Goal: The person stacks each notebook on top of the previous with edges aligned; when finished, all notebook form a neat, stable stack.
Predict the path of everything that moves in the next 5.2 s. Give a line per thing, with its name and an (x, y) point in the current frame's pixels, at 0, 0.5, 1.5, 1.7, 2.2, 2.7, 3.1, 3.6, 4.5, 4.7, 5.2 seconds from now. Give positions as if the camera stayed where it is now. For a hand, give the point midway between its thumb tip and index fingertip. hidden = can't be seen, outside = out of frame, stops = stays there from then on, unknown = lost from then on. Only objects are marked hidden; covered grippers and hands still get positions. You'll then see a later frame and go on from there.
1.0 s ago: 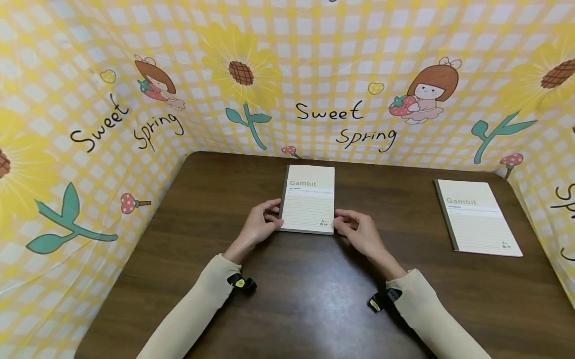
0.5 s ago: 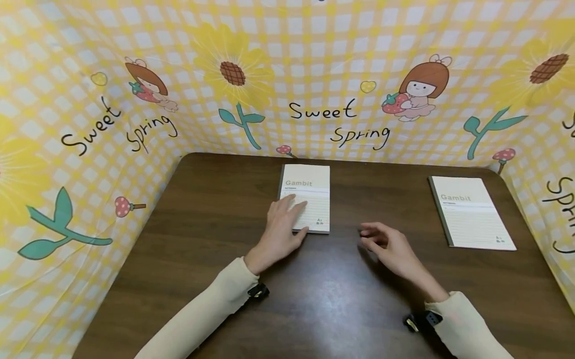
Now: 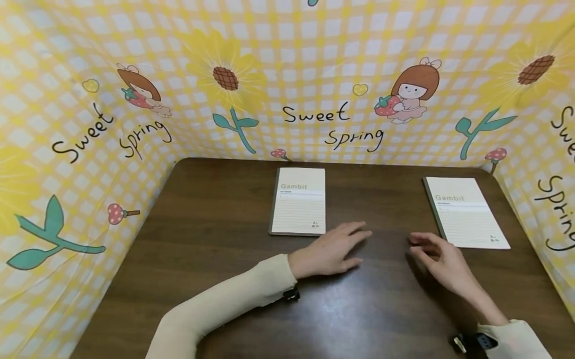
cream Gambit notebook with gray spine: (464, 211) (464, 211) (463, 210) (458, 211) (434, 213) (403, 218) (389, 224) (386, 225) (389, 234) (388, 233) (366, 221)
left hand: (356, 245) (416, 261) (443, 258) (436, 259) (410, 261) (377, 269) (361, 273) (361, 251) (350, 240) (348, 239) (327, 228)
right hand: (398, 240) (451, 243) (466, 249) (460, 251) (435, 255) (402, 264) (386, 271) (400, 254) (404, 257) (403, 256) (381, 244)

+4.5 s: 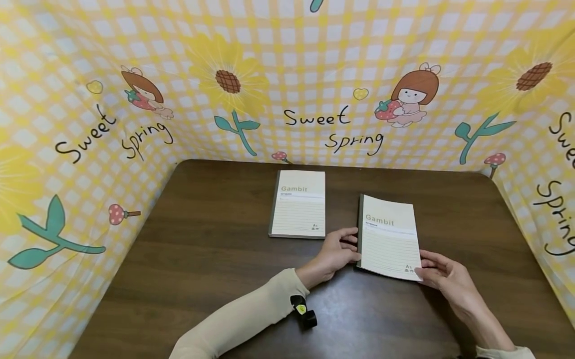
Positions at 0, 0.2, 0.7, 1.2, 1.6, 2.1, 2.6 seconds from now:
cream Gambit notebook with gray spine: (389, 236) (388, 236) (366, 224) (330, 210) (307, 202) (299, 198) (299, 200)
left hand: (350, 243) (348, 242) (327, 231) (292, 221) (272, 212) (264, 208) (265, 209)
right hand: (404, 260) (403, 259) (381, 247) (344, 231) (321, 221) (312, 217) (312, 219)

